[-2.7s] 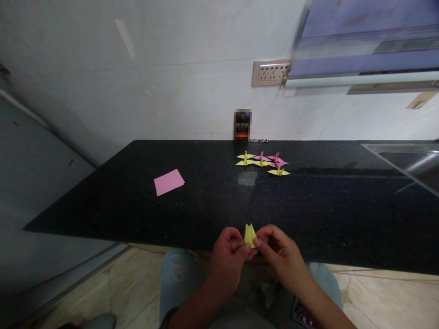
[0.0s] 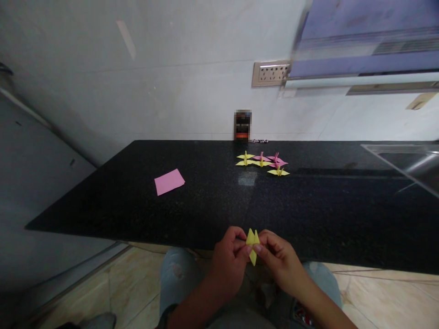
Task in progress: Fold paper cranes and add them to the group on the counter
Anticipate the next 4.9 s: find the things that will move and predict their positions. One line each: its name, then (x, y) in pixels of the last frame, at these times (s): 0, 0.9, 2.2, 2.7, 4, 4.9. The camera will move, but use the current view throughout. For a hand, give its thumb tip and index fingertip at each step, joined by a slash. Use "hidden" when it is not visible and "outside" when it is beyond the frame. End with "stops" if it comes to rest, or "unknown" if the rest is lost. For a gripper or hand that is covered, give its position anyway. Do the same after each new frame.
left hand: (251, 247)/(247, 242) (252, 241)/(256, 253) (256, 254)/(253, 251) (252, 247)/(249, 243) (257, 249)/(255, 246) (253, 240)/(250, 235)
right hand: (255, 246)/(257, 255) (256, 244)/(256, 241) (260, 255)/(257, 255) (262, 257)/(254, 260) (252, 251)/(258, 258) (257, 245)/(256, 254)

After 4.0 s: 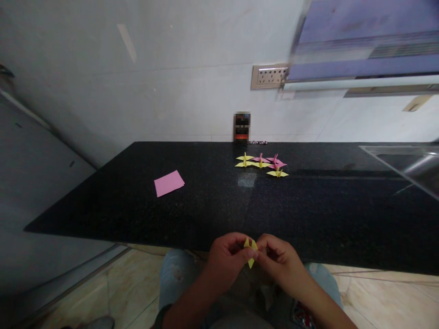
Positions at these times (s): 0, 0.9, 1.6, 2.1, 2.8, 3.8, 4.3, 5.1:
yellow paper crane: (251, 250) (250, 247) (253, 237) (253, 244) (253, 249) (249, 251) stops
left hand: (257, 250)/(255, 248) (252, 241)/(250, 236) (255, 245)/(264, 247) (254, 244)/(255, 244) (250, 241)/(250, 248) (259, 256)/(259, 260) (255, 250)/(254, 254) (255, 247)/(252, 258)
right hand: (252, 252)/(257, 260) (256, 247)/(256, 256) (259, 257)/(251, 254) (256, 246)/(255, 253) (258, 244)/(254, 247) (262, 256)/(261, 263) (262, 257)/(256, 264) (258, 257)/(257, 263)

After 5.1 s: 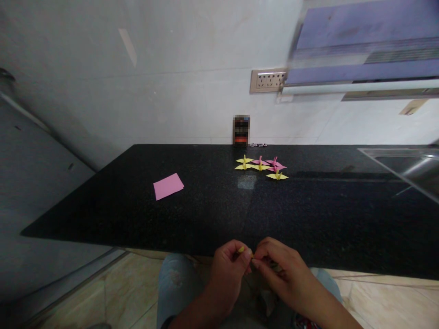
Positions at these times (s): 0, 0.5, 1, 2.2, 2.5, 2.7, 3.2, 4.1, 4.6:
yellow paper crane: (246, 254) (254, 257) (252, 257) (256, 265) (255, 261) (255, 260) (256, 259) (254, 248) (251, 241)
left hand: (254, 252)/(251, 263) (255, 255)/(246, 237) (254, 257)/(248, 252) (254, 260)/(256, 282) (249, 257)/(253, 277) (248, 257)/(252, 276) (249, 258)/(254, 274) (241, 241)/(238, 259) (237, 240)/(239, 252)
right hand: (258, 262)/(257, 269) (260, 257)/(260, 270) (261, 263)/(259, 269) (259, 261)/(262, 275) (259, 258)/(258, 270) (260, 259)/(259, 270) (262, 259)/(262, 270) (264, 242)/(265, 259) (268, 238)/(268, 249)

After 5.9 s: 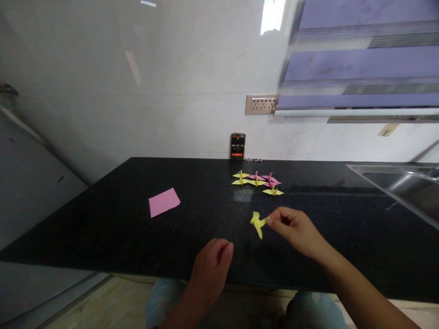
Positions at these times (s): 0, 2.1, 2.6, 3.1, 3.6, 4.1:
yellow paper crane: (258, 223) (256, 190) stops
pink paper sheet: hidden (165, 198) (173, 201) (184, 203) (238, 252) (242, 264)
stack of pink paper: (164, 202) (164, 202) (159, 202) (154, 202) stops
left hand: (231, 245)/(235, 252) (172, 207)/(169, 202) unknown
right hand: (270, 220)/(273, 227) (277, 250)/(280, 263) (279, 252)/(280, 262) (276, 254)/(278, 261) (263, 280)/(254, 256) (266, 290)/(252, 278)

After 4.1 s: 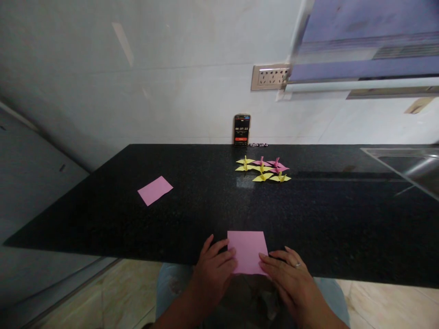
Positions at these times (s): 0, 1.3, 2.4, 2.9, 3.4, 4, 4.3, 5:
pink paper sheet: (248, 252) (246, 249) (247, 246) (248, 245) (249, 245) (249, 256) (251, 270) (247, 249)
left hand: (235, 266)/(240, 265) (230, 244)/(231, 231) (240, 241)/(244, 241) (240, 239)/(245, 239) (241, 239)/(243, 238) (249, 254)/(246, 252) (251, 256)/(252, 269) (242, 240)/(247, 254)
right hand: (273, 277)/(259, 266) (254, 256)/(257, 237) (262, 237)/(263, 251) (262, 236)/(265, 251) (264, 234)/(263, 248) (263, 239)/(262, 253) (258, 246)/(258, 260) (258, 242)/(262, 255)

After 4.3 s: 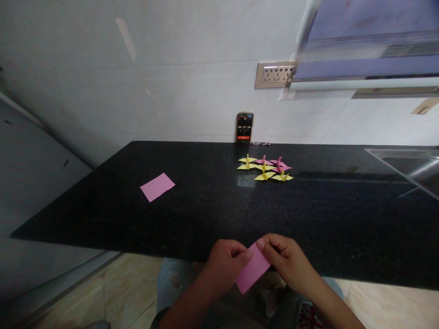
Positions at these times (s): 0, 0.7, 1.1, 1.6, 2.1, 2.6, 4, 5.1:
pink paper sheet: (252, 267) (249, 246) (249, 242) (255, 257) (257, 266) (257, 277) (254, 270) (254, 268)
left hand: (253, 253)/(253, 266) (244, 237)/(249, 251) (244, 237)/(250, 247) (251, 249)/(254, 254) (249, 248)/(251, 254) (250, 247)/(251, 256) (254, 242)/(255, 256) (252, 241)/(254, 259)
right hand: (260, 243)/(259, 257) (260, 240)/(263, 252) (261, 237)/(257, 244) (258, 254)/(256, 258) (264, 256)/(259, 262) (259, 258)/(261, 264) (258, 241)/(263, 254) (258, 238)/(264, 253)

